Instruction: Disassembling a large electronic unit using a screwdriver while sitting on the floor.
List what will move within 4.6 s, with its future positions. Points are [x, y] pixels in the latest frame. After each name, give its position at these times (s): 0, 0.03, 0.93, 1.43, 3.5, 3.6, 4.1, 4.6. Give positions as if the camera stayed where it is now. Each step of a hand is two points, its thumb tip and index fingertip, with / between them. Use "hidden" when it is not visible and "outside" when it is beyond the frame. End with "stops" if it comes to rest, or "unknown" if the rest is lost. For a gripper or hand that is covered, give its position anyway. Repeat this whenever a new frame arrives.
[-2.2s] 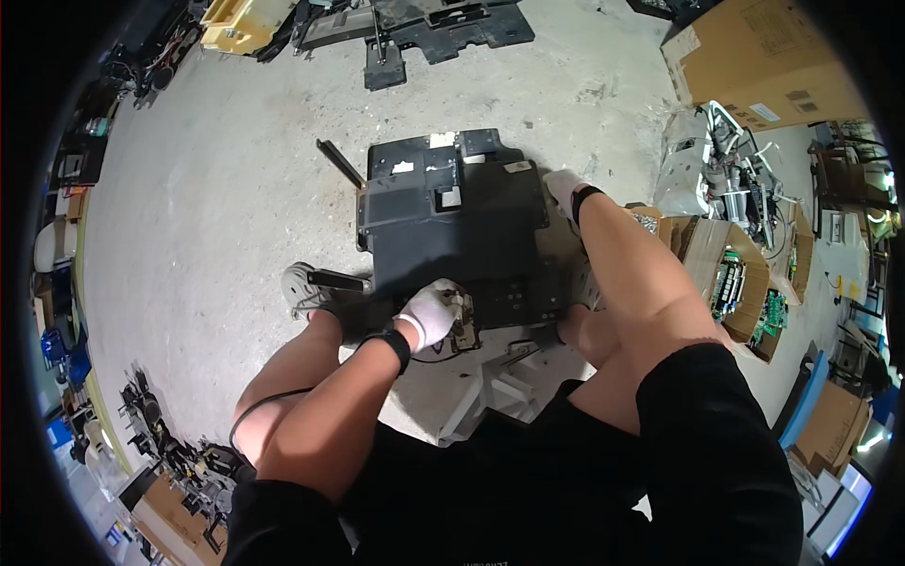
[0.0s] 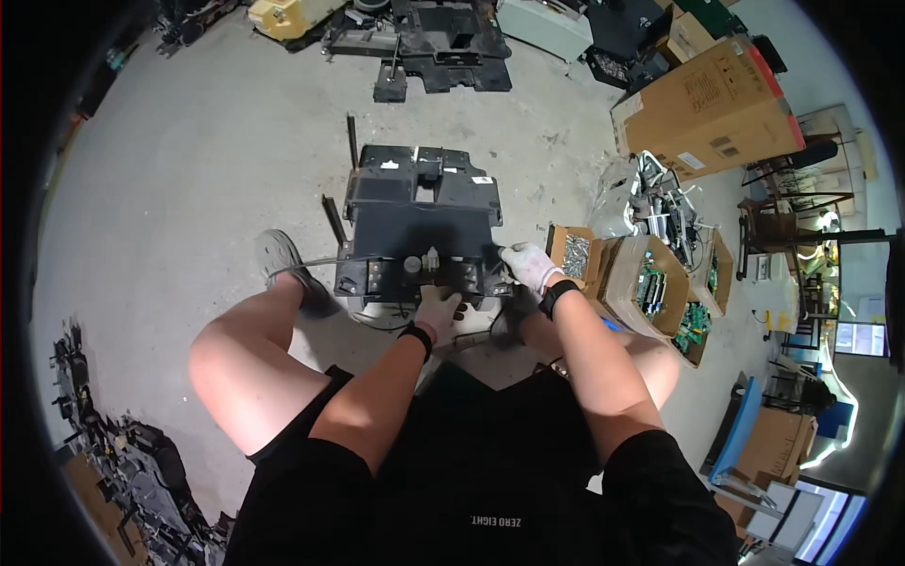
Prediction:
left hand: [460, 297]/[461, 296] [466, 294]/[468, 294] [486, 284]/[487, 292] [465, 272]/[468, 266] [447, 267]/[445, 262] [473, 278]/[472, 271] [656, 349]/[661, 339] [617, 335]/[624, 314]
right hand: [497, 252]/[502, 258] [500, 256]/[505, 260] [488, 295]/[492, 288] [488, 268]/[491, 263] [478, 396]/[479, 394] [496, 393]/[495, 396] [544, 306]/[554, 304] [550, 309]/[552, 301]

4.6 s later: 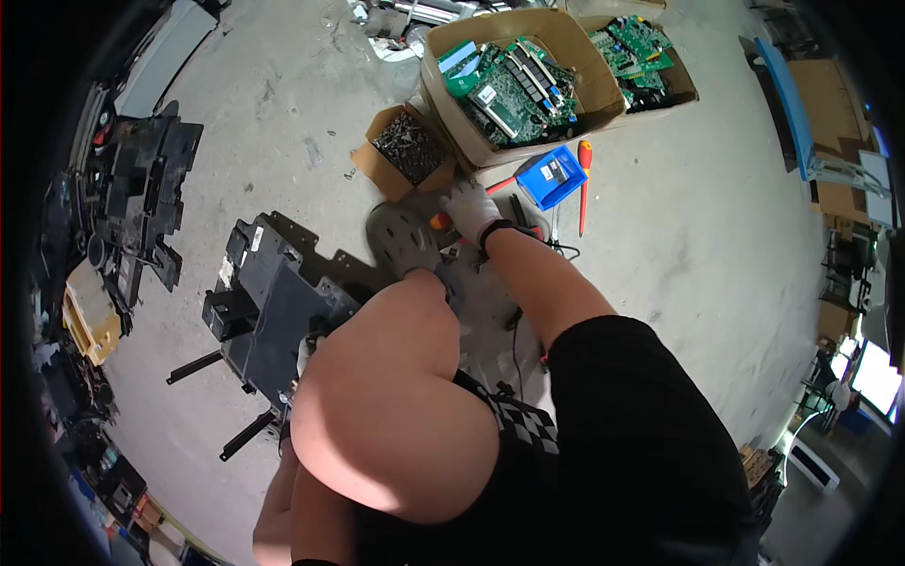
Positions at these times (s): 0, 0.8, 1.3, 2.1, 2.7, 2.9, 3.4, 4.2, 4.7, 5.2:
red and yellow screwdriver: [471, 202] [252, 408] [336, 329] [329, 323] [309, 280] [312, 283] [343, 289] [330, 302] [292, 309] [253, 429]
left hand: [448, 365]/[436, 303] [335, 314]/[335, 308] [337, 314]/[340, 303] [342, 312]/[339, 304] [337, 311]/[335, 305] [339, 307]/[333, 304] [340, 289]/[356, 294] [328, 293]/[346, 303] [315, 314]/[328, 318] [350, 297]/[356, 287]
right hand: [458, 216]/[451, 204] [291, 419]/[261, 404] [351, 333]/[327, 305] [338, 323]/[338, 302] [335, 305]/[329, 291] [336, 306]/[327, 295] [355, 270]/[361, 261] [339, 271]/[342, 263] [274, 277]/[259, 274] [267, 420]/[270, 406]

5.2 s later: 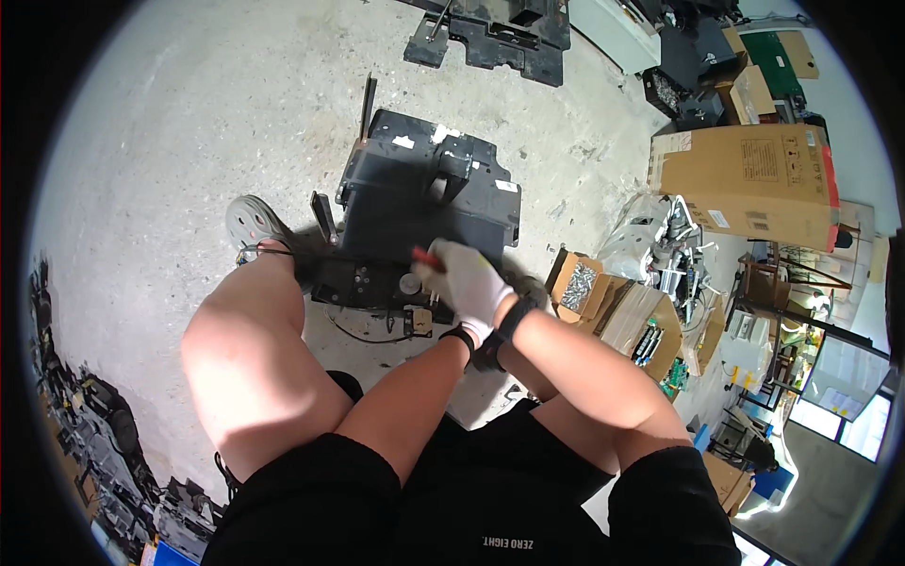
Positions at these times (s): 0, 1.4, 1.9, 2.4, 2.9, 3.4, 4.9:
red and yellow screwdriver: [427, 259] [557, 281] [592, 308] [573, 319] [585, 301] [568, 291] [460, 293]
left hand: [481, 291]/[486, 291] [508, 318]/[493, 316] [508, 303]/[499, 296] [508, 305]/[501, 288] [514, 314]/[498, 301] [504, 319]/[499, 306] [498, 319]/[494, 311]
right hand: [421, 267]/[428, 263] [538, 253]/[534, 247] [582, 335]/[582, 326] [618, 286]/[622, 270] [532, 283]/[532, 275] [536, 285]/[535, 282] [418, 288]/[424, 277]

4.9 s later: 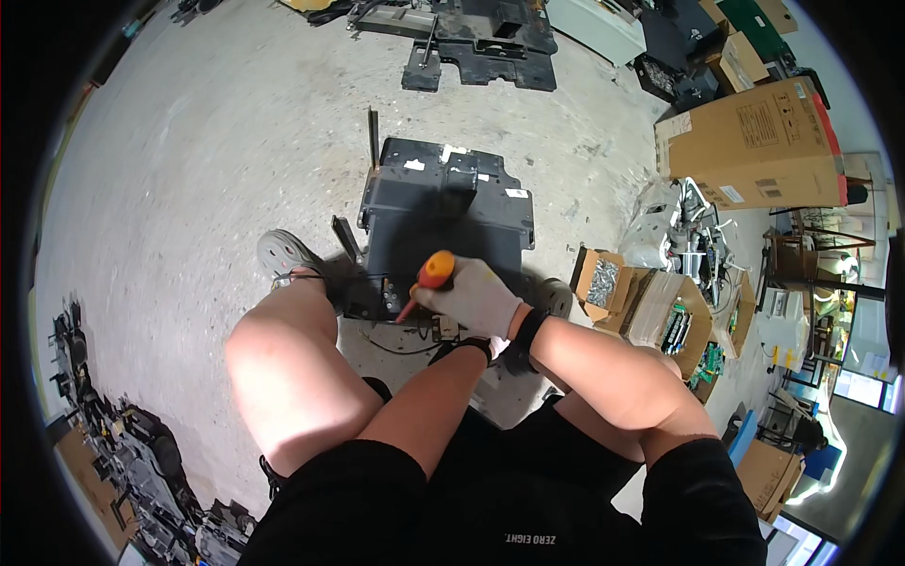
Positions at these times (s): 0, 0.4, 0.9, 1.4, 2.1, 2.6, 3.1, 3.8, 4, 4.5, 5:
red and yellow screwdriver: [426, 284] [413, 273] [394, 189] stops
left hand: [516, 319]/[512, 312] [515, 315]/[510, 304] [517, 311]/[514, 309] [508, 303]/[501, 306] [506, 304]/[499, 298] [503, 308]/[496, 307] [501, 305]/[500, 304] [505, 312]/[498, 308] [508, 310]/[500, 309] [490, 303]/[480, 303] [492, 310]/[487, 305]
right hand: [421, 296]/[427, 286] [418, 263]/[431, 264] [482, 257]/[492, 250] [500, 287]/[514, 304] [506, 302]/[513, 292] [508, 306]/[506, 296] [498, 308]/[519, 313] [516, 302]/[517, 300] [515, 305]/[516, 301] [486, 299]/[480, 295] [508, 317]/[498, 311]

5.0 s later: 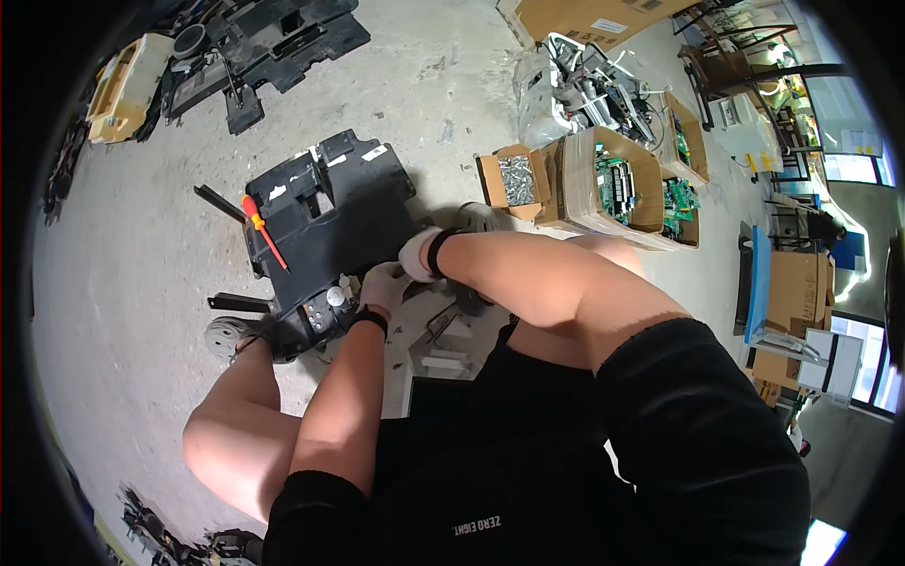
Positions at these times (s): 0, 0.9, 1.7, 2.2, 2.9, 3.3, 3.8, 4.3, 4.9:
left hand: [412, 273]/[407, 270] [429, 265]/[423, 258] [416, 270]/[411, 264] [421, 269]/[417, 262] [423, 265]/[415, 263] [425, 268]/[418, 264] [416, 266]/[410, 263] [417, 265]/[409, 267] [401, 252]/[397, 251]
right hand: [430, 270]/[421, 269] [439, 264]/[442, 264] [408, 256]/[430, 256] [429, 262]/[429, 256] [426, 260]/[431, 256] [433, 260]/[434, 259] [421, 269]/[426, 265] [411, 257]/[419, 250] [422, 253]/[419, 246]

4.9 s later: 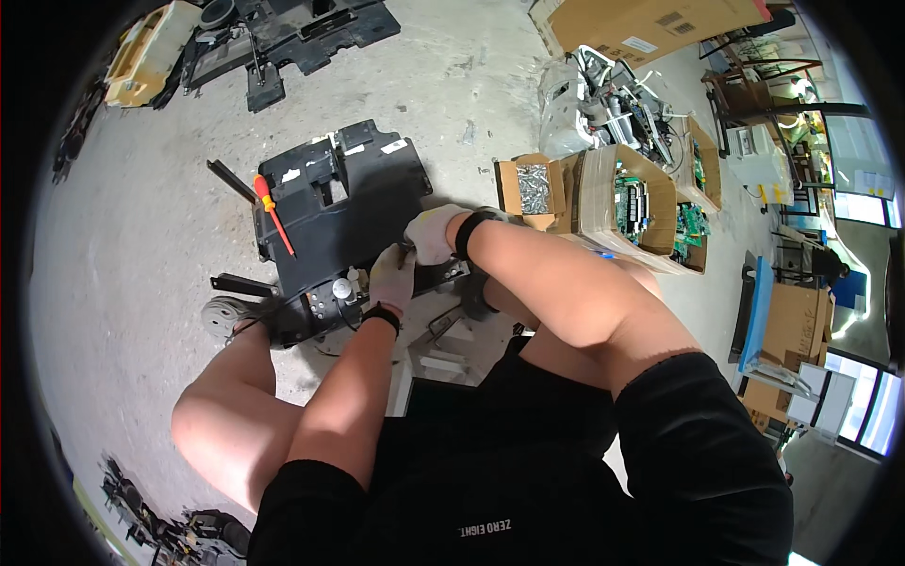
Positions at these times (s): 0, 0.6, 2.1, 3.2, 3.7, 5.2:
red and yellow screwdriver: [273, 212] [273, 212] [267, 214] [290, 183] [388, 271] [413, 297]
left hand: [409, 253]/[405, 251] [341, 209]/[350, 207] [295, 226]/[284, 230] [290, 217]/[291, 221] [369, 318]/[356, 327] [409, 351]/[394, 348]
right hand: [431, 255]/[427, 247] [456, 212]/[449, 206] [413, 207]/[425, 208] [415, 248]/[420, 247] [405, 253]/[410, 248] [395, 269]/[407, 263]

